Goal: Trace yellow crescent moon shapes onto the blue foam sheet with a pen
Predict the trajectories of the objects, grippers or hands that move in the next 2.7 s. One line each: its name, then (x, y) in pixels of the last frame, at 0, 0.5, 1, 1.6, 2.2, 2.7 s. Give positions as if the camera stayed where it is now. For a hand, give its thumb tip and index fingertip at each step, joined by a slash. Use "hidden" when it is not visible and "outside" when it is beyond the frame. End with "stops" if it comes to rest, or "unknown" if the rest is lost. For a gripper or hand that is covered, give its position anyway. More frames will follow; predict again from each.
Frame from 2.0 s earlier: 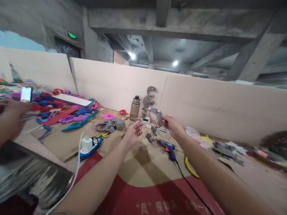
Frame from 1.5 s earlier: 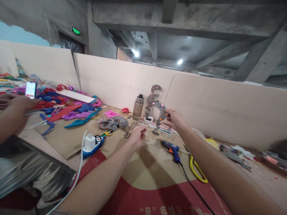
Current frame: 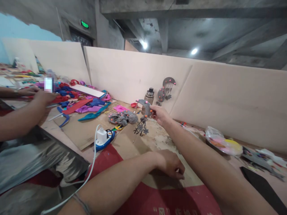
grey felt crescent moon ornament: (146, 110) (163, 107) (173, 116) (174, 122) (173, 124) (172, 115)
left hand: (182, 180)/(179, 177) (182, 169)/(179, 170) (162, 120)/(159, 119) (153, 113)/(152, 114) (150, 111)/(151, 111) (153, 116)/(150, 115)
right hand: (149, 107)/(151, 109) (165, 105)/(168, 106) (175, 114)/(177, 117) (176, 121)/(178, 123) (176, 123)/(177, 126) (174, 114)/(176, 116)

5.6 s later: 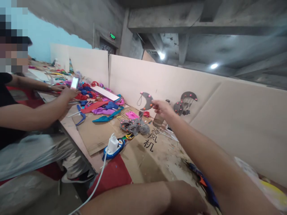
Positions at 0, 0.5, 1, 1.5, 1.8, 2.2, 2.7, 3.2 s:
grey felt crescent moon ornament: (148, 102) (131, 125) (133, 130) stops
long grey cord: hidden hidden hidden hidden hidden (176, 171) (154, 205) (192, 191)
right hand: (152, 102)/(153, 103) (134, 118)/(135, 120) (146, 120)/(145, 120) (205, 186)/(197, 185) (187, 190)/(183, 186) (189, 193)/(184, 193) outside (217, 164)/(207, 161)

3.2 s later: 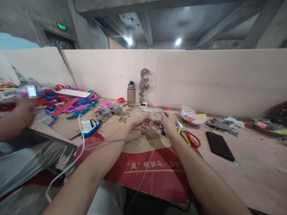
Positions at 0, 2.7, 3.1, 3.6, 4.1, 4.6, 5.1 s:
long grey cord: (150, 133) (151, 145) (151, 143) (152, 140) (153, 140) (152, 145) (149, 155)
left hand: (151, 114)/(154, 123) (138, 105)/(136, 111) (140, 108)/(139, 113) (150, 118)/(147, 122) (142, 108)/(141, 112) (131, 100)/(129, 104) (140, 111)/(140, 109)

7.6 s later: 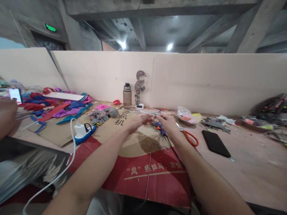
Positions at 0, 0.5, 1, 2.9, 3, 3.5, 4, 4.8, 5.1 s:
long grey cord: (158, 141) (152, 145) (150, 143) (146, 130) (145, 130) (118, 110) (134, 113) (134, 124) (108, 96)
left hand: (150, 113)/(151, 117) (118, 99)/(120, 102) (139, 106)/(142, 109) (151, 120)/(148, 124) (153, 121)/(150, 126) (105, 96)/(108, 99) (129, 95)/(129, 98) (139, 101)/(134, 102) (98, 76)/(104, 78)

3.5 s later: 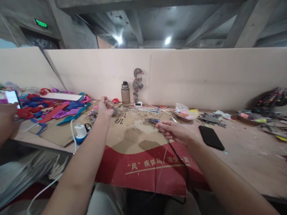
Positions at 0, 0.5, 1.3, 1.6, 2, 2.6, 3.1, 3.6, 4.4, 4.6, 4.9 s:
long grey cord: (117, 110) (132, 113) (133, 124) (107, 97) (143, 125) (127, 107) (116, 107) (149, 133) (115, 108) (137, 123) (147, 136)
left hand: (104, 96)/(107, 100) (128, 95)/(128, 98) (137, 101)/(132, 102) (96, 77)/(101, 78) (146, 106)/(149, 107) (114, 79)/(116, 81) (109, 91)/(111, 89) (158, 118)/(158, 118) (115, 87)/(118, 87) (143, 106)/(143, 104) (159, 117)/(159, 124)
right hand: (159, 126)/(158, 129) (162, 124)/(166, 127) (162, 127)/(162, 129) (175, 140)/(172, 143) (154, 120)/(158, 125) (165, 140)/(163, 141) (175, 124)/(173, 131) (153, 119)/(154, 116) (180, 139)/(180, 147) (161, 128)/(164, 133) (157, 120)/(161, 119)

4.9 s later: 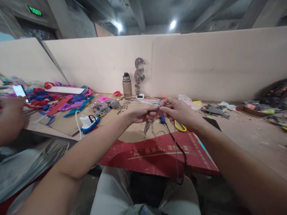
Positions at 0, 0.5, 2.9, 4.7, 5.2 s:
long grey cord: (148, 125) (123, 93) hidden (98, 89) (126, 96)
left hand: (160, 108)/(159, 113) (108, 71)/(109, 73) unknown
right hand: (157, 110)/(162, 109) (163, 127)/(162, 129) (173, 118)/(172, 119) (200, 149)/(193, 135) (121, 119)/(123, 109)

